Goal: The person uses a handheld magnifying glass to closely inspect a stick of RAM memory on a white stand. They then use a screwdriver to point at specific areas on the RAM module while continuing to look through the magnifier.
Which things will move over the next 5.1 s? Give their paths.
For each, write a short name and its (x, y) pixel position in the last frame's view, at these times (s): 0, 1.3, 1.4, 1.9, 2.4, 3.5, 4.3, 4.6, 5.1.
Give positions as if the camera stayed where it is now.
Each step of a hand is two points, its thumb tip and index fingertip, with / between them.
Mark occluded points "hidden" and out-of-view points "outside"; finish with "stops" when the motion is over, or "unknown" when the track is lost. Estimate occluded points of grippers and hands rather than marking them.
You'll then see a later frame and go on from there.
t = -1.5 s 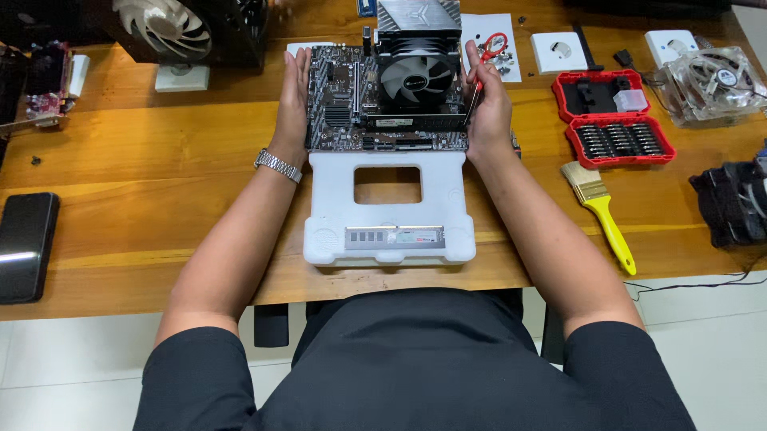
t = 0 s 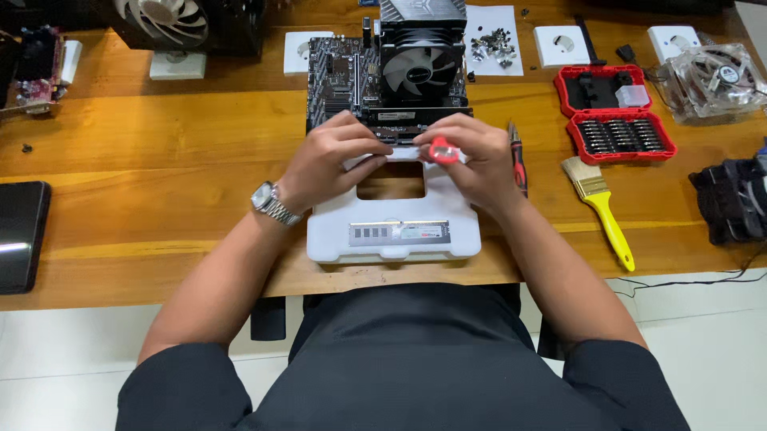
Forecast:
small red magnifying glass: (440, 150) (411, 206) (410, 206) (405, 209) (403, 215) (418, 205) (414, 210) stops
right hand: (418, 148)/(417, 145) (409, 184)/(404, 180) (407, 185)/(403, 180) (406, 185)/(400, 182) (403, 191)/(403, 187) (412, 182)/(407, 183) (409, 184)/(409, 188) (409, 187)/(408, 187) (409, 180)/(409, 187)

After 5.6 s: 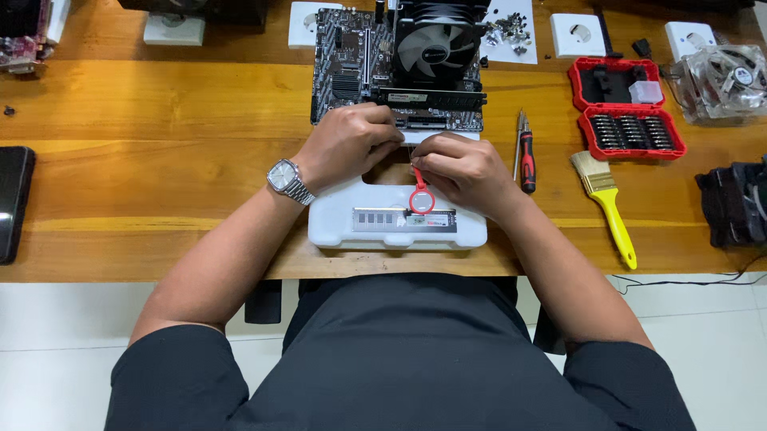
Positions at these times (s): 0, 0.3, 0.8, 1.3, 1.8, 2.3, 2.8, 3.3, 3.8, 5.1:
black RAM stick: (404, 220) (404, 220) (404, 220) (404, 220) (404, 220) (404, 220) (404, 220) (404, 220) (404, 220) (410, 203)
left hand: (393, 143)/(393, 143) (391, 144)/(393, 143) (392, 142)/(393, 143) (392, 143)/(394, 142) (395, 143)/(394, 140) (396, 142)/(393, 140) (403, 197)/(397, 186) (403, 203)/(393, 187) (349, 232)/(345, 189) (355, 207)/(358, 193)
right hand: (418, 165)/(421, 173) (418, 163)/(420, 171) (419, 163)/(421, 171) (420, 165)/(424, 171) (419, 166)/(421, 167) (424, 164)/(424, 160) (434, 210)/(439, 195) (433, 209)/(435, 193) (455, 231)/(464, 201) (460, 216)/(465, 199)

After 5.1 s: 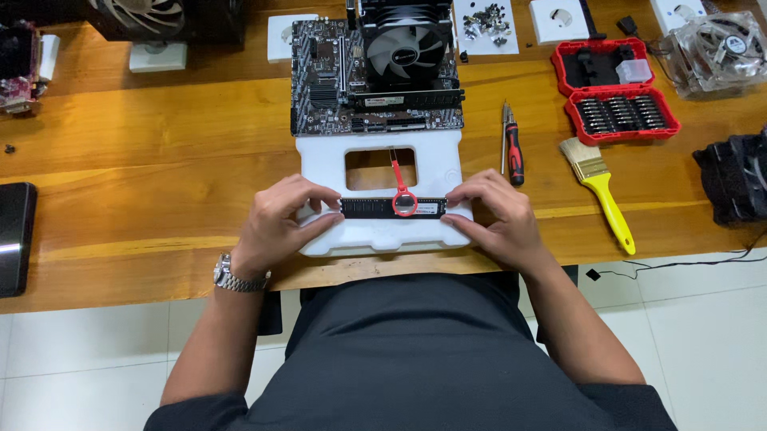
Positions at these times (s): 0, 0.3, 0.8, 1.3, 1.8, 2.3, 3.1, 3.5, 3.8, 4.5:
left hand: (340, 216)/(340, 202) (334, 214)/(336, 200) (332, 210)/(332, 198) (336, 207)/(336, 200) (349, 211)/(348, 204) (397, 215)/(388, 199) (393, 212)/(386, 198) (336, 224)/(327, 205) (336, 220)/(332, 208) (337, 214)/(334, 210)
right hand: (445, 216)/(447, 199) (441, 210)/(443, 194) (440, 208)/(440, 193) (440, 215)/(442, 193) (438, 209)/(441, 194) (412, 216)/(413, 195) (415, 213)/(416, 189) (440, 222)/(442, 196) (439, 218)/(439, 197) (437, 211)/(439, 193)

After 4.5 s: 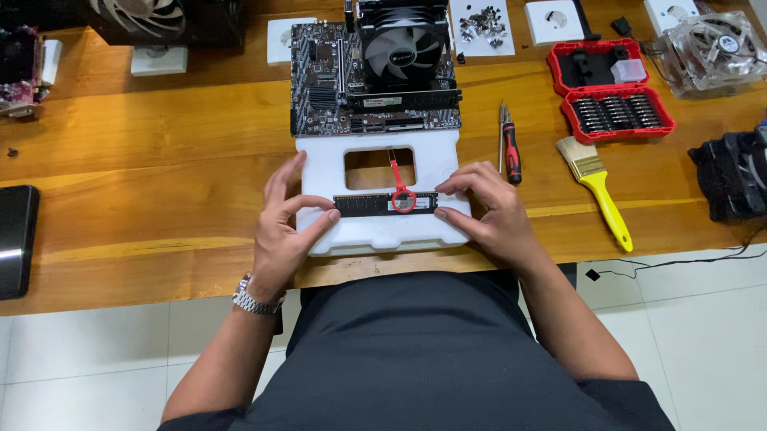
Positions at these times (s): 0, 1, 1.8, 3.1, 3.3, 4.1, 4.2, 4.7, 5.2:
red and black screwdriver: (509, 144) (509, 144) (509, 144) (514, 142) (492, 156) (473, 177) stops
right hand: (436, 210)/(438, 191) (438, 209)/(441, 194) (481, 171)/(484, 166) (537, 133)/(531, 125) (483, 163)/(491, 148) (460, 180)/(473, 167) (457, 181)/(471, 167) (454, 183)/(464, 172) (454, 183)/(465, 171)

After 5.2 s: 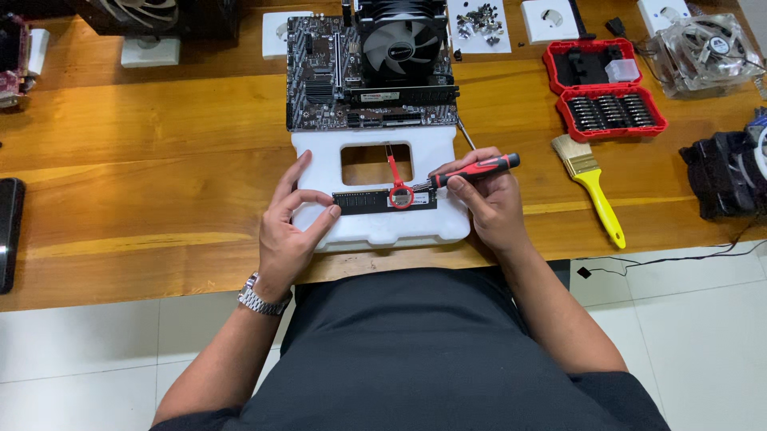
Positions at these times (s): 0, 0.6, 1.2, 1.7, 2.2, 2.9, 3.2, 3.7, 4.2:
red and black screwdriver: (467, 171) (490, 158) (470, 163) stops
right hand: (451, 179)/(462, 167) (481, 163)/(478, 152) (434, 179)/(443, 164) (430, 179)/(435, 164) stops

